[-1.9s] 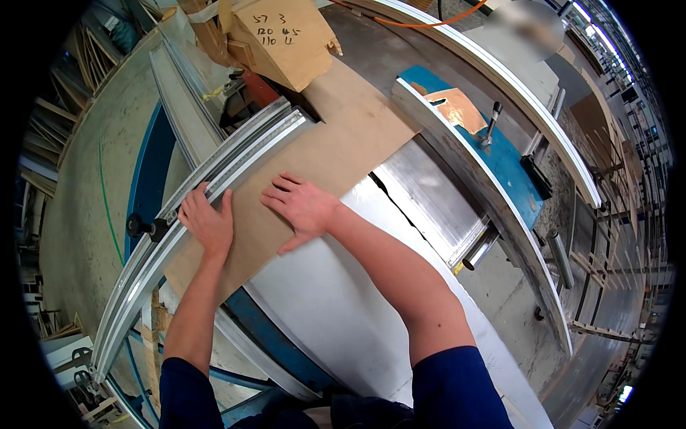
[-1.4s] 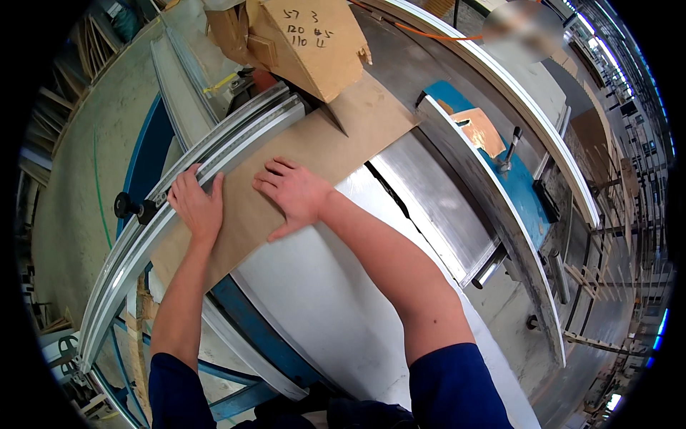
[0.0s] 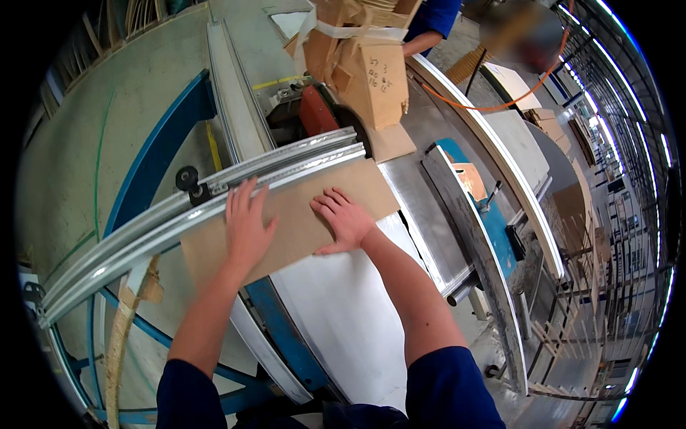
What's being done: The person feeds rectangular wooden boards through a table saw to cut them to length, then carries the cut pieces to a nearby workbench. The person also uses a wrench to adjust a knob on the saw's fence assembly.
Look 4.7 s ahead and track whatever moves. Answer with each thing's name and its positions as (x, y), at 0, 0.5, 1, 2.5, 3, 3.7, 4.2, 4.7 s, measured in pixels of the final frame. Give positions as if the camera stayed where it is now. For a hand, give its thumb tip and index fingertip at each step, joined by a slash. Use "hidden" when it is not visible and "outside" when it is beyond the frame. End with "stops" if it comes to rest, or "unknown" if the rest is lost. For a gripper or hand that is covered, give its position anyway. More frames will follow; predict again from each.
brown rectangular wooden board: (292, 223) (315, 244) (366, 217) (365, 207) (361, 202) (321, 225) (322, 220) (324, 207)
sliding saw table with aluminium crosscut fence: (327, 300) (352, 319) (359, 331) (367, 307) (367, 299) (361, 316) (366, 311) (365, 296)
left hand: (275, 216)/(266, 188) (259, 315)/(254, 292) (314, 289)/(312, 264) (317, 195)/(300, 180) (314, 191)/(296, 175) (311, 194)/(299, 177) (312, 193)/(300, 175) (308, 185)/(295, 167)
right hand: (318, 251)/(315, 201) (333, 276)/(334, 226) (324, 254)/(334, 219) (341, 241)/(342, 221) (336, 236)/(336, 215) (270, 281)/(272, 262) (309, 249)/(314, 225) (304, 243)/(307, 215)

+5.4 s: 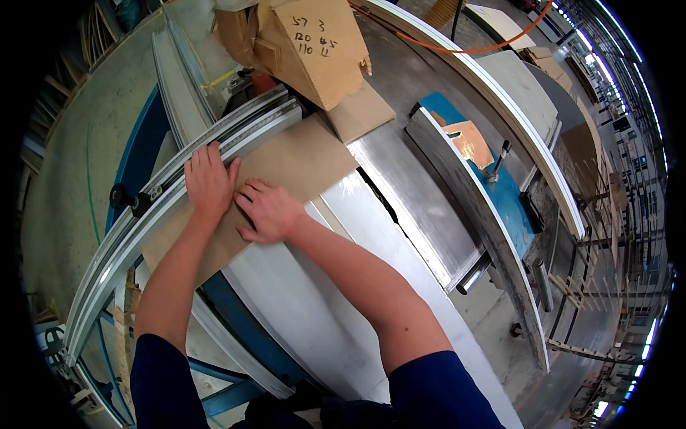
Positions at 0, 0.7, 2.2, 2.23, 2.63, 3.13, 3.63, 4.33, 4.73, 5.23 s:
brown rectangular wooden board: (252, 182) (233, 172) (312, 237) (312, 237) (296, 244) (326, 221) (346, 207) (343, 211) (338, 212) (328, 206)
sliding saw table with aluminium crosscut fence: (305, 290) (288, 270) (379, 304) (379, 304) (362, 321) (362, 321) (362, 321) (362, 321) (360, 329) (350, 321)
left hand: (235, 157)/(217, 143) (226, 139)/(210, 126) (264, 237)/(243, 210) (261, 248)/(242, 222) (232, 350)/(217, 328) (262, 327)/(250, 306) (288, 308)/(274, 287) (282, 292)/(271, 266) (270, 217)/(249, 203) (261, 206)/(240, 191)
right hand: (241, 227)/(245, 201) (232, 204)/(237, 180) (290, 285)/(292, 277) (290, 284)/(292, 277) (291, 285)/(298, 283) (299, 288)/(304, 288) (300, 284)/(305, 283) (300, 270)/(297, 229) (307, 266)/(299, 230) (301, 255)/(294, 223)

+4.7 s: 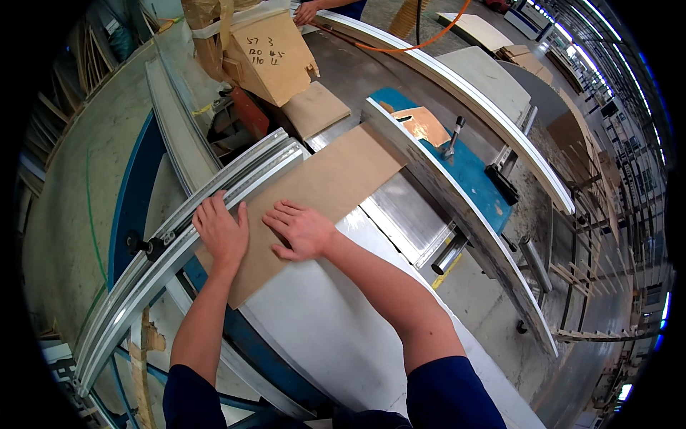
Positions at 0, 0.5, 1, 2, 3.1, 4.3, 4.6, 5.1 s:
brown rectangular wooden board: (300, 196) (291, 192) (270, 173) (225, 173) (266, 228) (334, 186) (332, 186) (314, 203)
sliding saw table with aluminium crosscut fence: (330, 309) (319, 299) (285, 270) (254, 248) (319, 318) (331, 308) (323, 305) (320, 311)
left hand: (241, 203)/(223, 192) (234, 195)/(217, 183) (219, 173)/(204, 163) (199, 149)/(188, 139) (248, 309)/(238, 283) (284, 240)/(277, 219) (267, 192)/(252, 171) (268, 189)/(251, 171)
right hand: (275, 247)/(268, 215) (270, 237)/(263, 209) (251, 215)/(247, 188) (228, 180)/(223, 159) (279, 247)/(268, 220) (290, 226)/(291, 201) (286, 232)/(286, 201) (262, 263)/(260, 231)

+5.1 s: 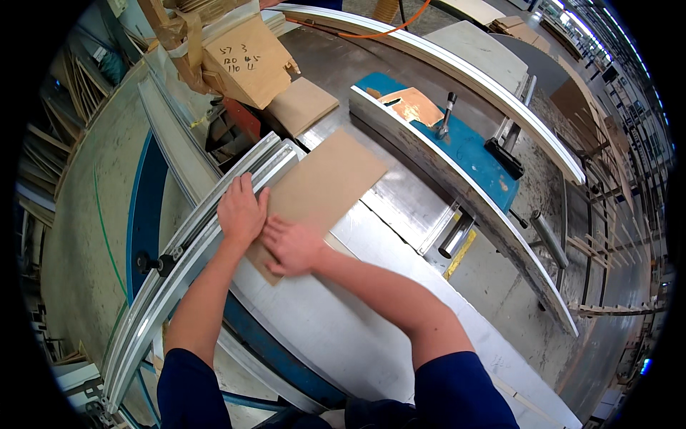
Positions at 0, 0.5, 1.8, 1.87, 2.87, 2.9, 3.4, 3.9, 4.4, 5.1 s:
brown rectangular wooden board: (313, 198) (292, 214) (266, 202) (265, 202) (239, 186) (238, 186) (227, 177) (231, 188) (248, 207) (281, 211)
sliding saw table with aluminium crosscut fence: (327, 306) (332, 302) (306, 282) (306, 282) (270, 256) (269, 256) (253, 253) (263, 264) (289, 298) (327, 303)
left hand: (266, 190)/(248, 174) (266, 188)/(250, 175) (255, 175)/(235, 161) (254, 174)/(235, 162) (230, 153)/(215, 143) (227, 153)/(212, 144) (201, 158)/(188, 154) (203, 166)/(191, 161) (224, 215)/(207, 193) (258, 291)/(248, 269)
right hand: (267, 263)/(263, 232) (280, 239)/(279, 212) (261, 218)/(263, 205) (261, 217)/(262, 204) (235, 198)/(234, 175) (233, 197)/(233, 174) (223, 186)/(225, 167) (230, 195)/(229, 173) (253, 223)/(250, 199) (270, 233)/(269, 212)

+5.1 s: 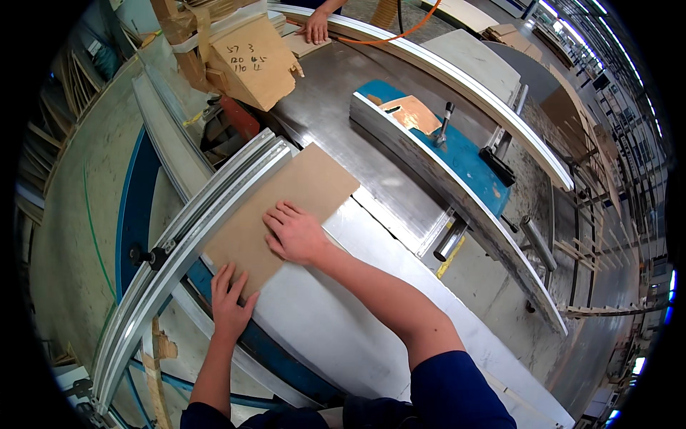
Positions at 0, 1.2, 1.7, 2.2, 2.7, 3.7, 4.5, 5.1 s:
brown rectangular wooden board: (281, 214) (318, 176) (320, 173) (305, 162) (292, 149) (253, 152) (321, 335) (329, 416)
sliding saw table with aluminium crosscut fence: (327, 306) (319, 300) (317, 292) (300, 274) (283, 256) (261, 251) (312, 244) (312, 244)
left hand: (257, 295)/(247, 273) (248, 188)/(235, 177) (259, 177)/(236, 171) (247, 165)/(224, 159) (235, 154)/(214, 148) (222, 144)/(206, 135) (294, 347)/(279, 329) outside/(304, 424)
right hand: (270, 236)/(269, 216) (279, 223)/(274, 205) (280, 219)/(276, 205) (265, 207)/(264, 193) (252, 193)/(251, 180) (237, 175)/(234, 159) (315, 351)/(324, 326) (357, 410)/(362, 393)

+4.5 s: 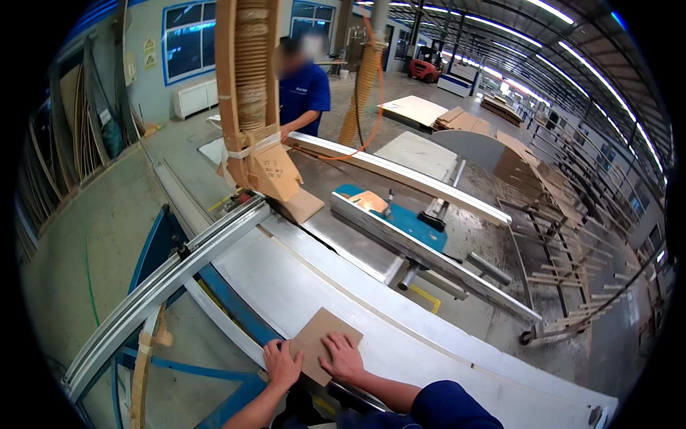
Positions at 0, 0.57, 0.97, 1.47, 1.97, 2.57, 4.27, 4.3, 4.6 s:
brown rectangular wooden board: (324, 343) (338, 418) outside hidden hidden outside hidden hidden hidden
left hand: (304, 355)/(291, 342) outside/(316, 428) outside unknown
right hand: (320, 357)/(325, 336) (362, 414)/(363, 393) outside/(341, 424) outside outside outside outside outside unknown

